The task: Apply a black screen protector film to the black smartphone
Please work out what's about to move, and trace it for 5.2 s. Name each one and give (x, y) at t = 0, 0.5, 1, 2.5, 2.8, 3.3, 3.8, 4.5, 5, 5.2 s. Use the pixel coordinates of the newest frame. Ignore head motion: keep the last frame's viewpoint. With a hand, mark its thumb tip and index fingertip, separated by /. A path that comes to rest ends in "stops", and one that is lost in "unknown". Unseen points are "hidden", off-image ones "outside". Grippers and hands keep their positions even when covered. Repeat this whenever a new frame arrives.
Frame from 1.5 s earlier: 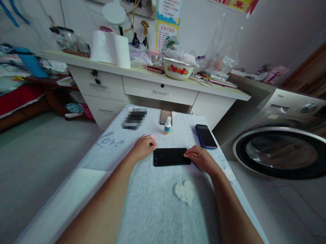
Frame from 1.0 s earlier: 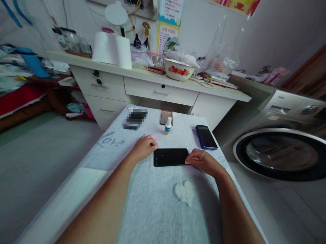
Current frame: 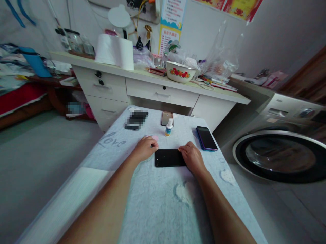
small yellow wiping cloth: (179, 150) (183, 150) (183, 151) (184, 154) (185, 151) (187, 158) (187, 165) (187, 159) (185, 151) (186, 150)
right hand: (181, 149)/(177, 151) (185, 150)/(182, 151) (185, 150)/(182, 152) (186, 154)/(182, 154) (186, 150)/(183, 151) (188, 158)/(187, 159) (189, 166)/(188, 166) (187, 159)/(187, 159) (187, 150)/(184, 151) (187, 150)/(185, 151)

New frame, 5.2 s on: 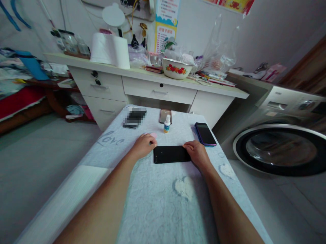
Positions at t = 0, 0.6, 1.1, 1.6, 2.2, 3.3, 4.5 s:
small yellow wiping cloth: (184, 146) (188, 154) (185, 158) (178, 160) (176, 161) (185, 159) (180, 158)
right hand: (185, 145)/(183, 147) (188, 153)/(189, 156) (185, 158)/(186, 159) (178, 158)/(178, 160) (178, 161)/(176, 162) (186, 159)/(187, 160) (181, 158)/(181, 160)

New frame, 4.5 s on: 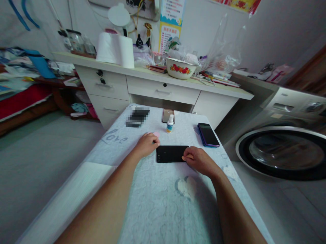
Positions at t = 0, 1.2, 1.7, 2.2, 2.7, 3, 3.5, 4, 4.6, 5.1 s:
small yellow wiping cloth: (183, 158) (183, 157) (183, 158) (183, 158) (182, 157) (180, 156) (184, 156) (181, 157) (173, 159) (175, 159)
right hand: (184, 157)/(184, 159) (184, 157)/(184, 159) (184, 157)/(185, 159) (183, 157)/(184, 159) (183, 156)/(183, 159) (181, 156)/(181, 159) (184, 156)/(184, 158) (181, 156)/(182, 159) (174, 158)/(172, 161) (176, 159)/(175, 161)

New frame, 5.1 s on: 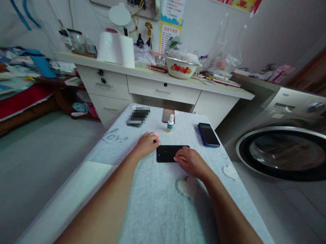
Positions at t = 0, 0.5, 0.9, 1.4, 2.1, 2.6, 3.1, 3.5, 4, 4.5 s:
small yellow wiping cloth: (175, 159) (176, 159) (171, 157) (168, 153) (173, 146) (167, 149) (167, 152) (168, 145) (178, 145) (171, 149)
right hand: (177, 159)/(175, 160) (176, 158)/(176, 159) (171, 156)/(171, 159) (169, 151)/(168, 155) (174, 145)/(173, 148) (169, 148)/(167, 152) (169, 151)/(166, 154) (169, 145)/(168, 148) (179, 144)/(178, 148) (173, 149)/(171, 152)

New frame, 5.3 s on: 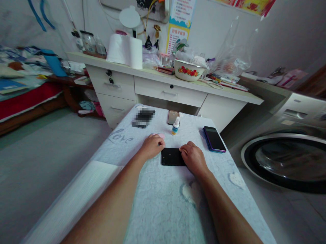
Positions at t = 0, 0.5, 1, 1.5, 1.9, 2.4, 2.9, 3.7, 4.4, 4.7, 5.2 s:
small yellow wiping cloth: (180, 150) (173, 150) (169, 152) (172, 149) (166, 149) (163, 150) (162, 150) (162, 159) (165, 156) (166, 159) (170, 151)
right hand: (182, 149)/(180, 152) (174, 150)/(172, 153) (172, 151)/(169, 153) (174, 148)/(172, 152) (166, 147)/(167, 152) (164, 149)/(162, 151) (163, 149)/(163, 153) (165, 159)/(161, 161) (166, 155)/(163, 158) (168, 157)/(165, 160) (172, 151)/(171, 153)

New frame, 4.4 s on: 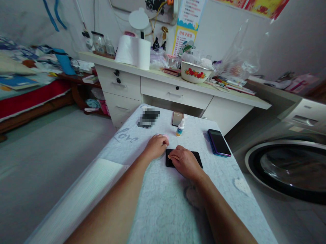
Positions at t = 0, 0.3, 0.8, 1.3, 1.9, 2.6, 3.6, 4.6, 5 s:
small yellow wiping cloth: (170, 157) (171, 160) (175, 153) (173, 157) (173, 155) (173, 158) stops
right hand: (171, 157)/(168, 159) (173, 159)/(170, 161) (177, 152)/(175, 155) (175, 156)/(173, 159) (175, 155)/(174, 158) (175, 157)/(174, 161) stops

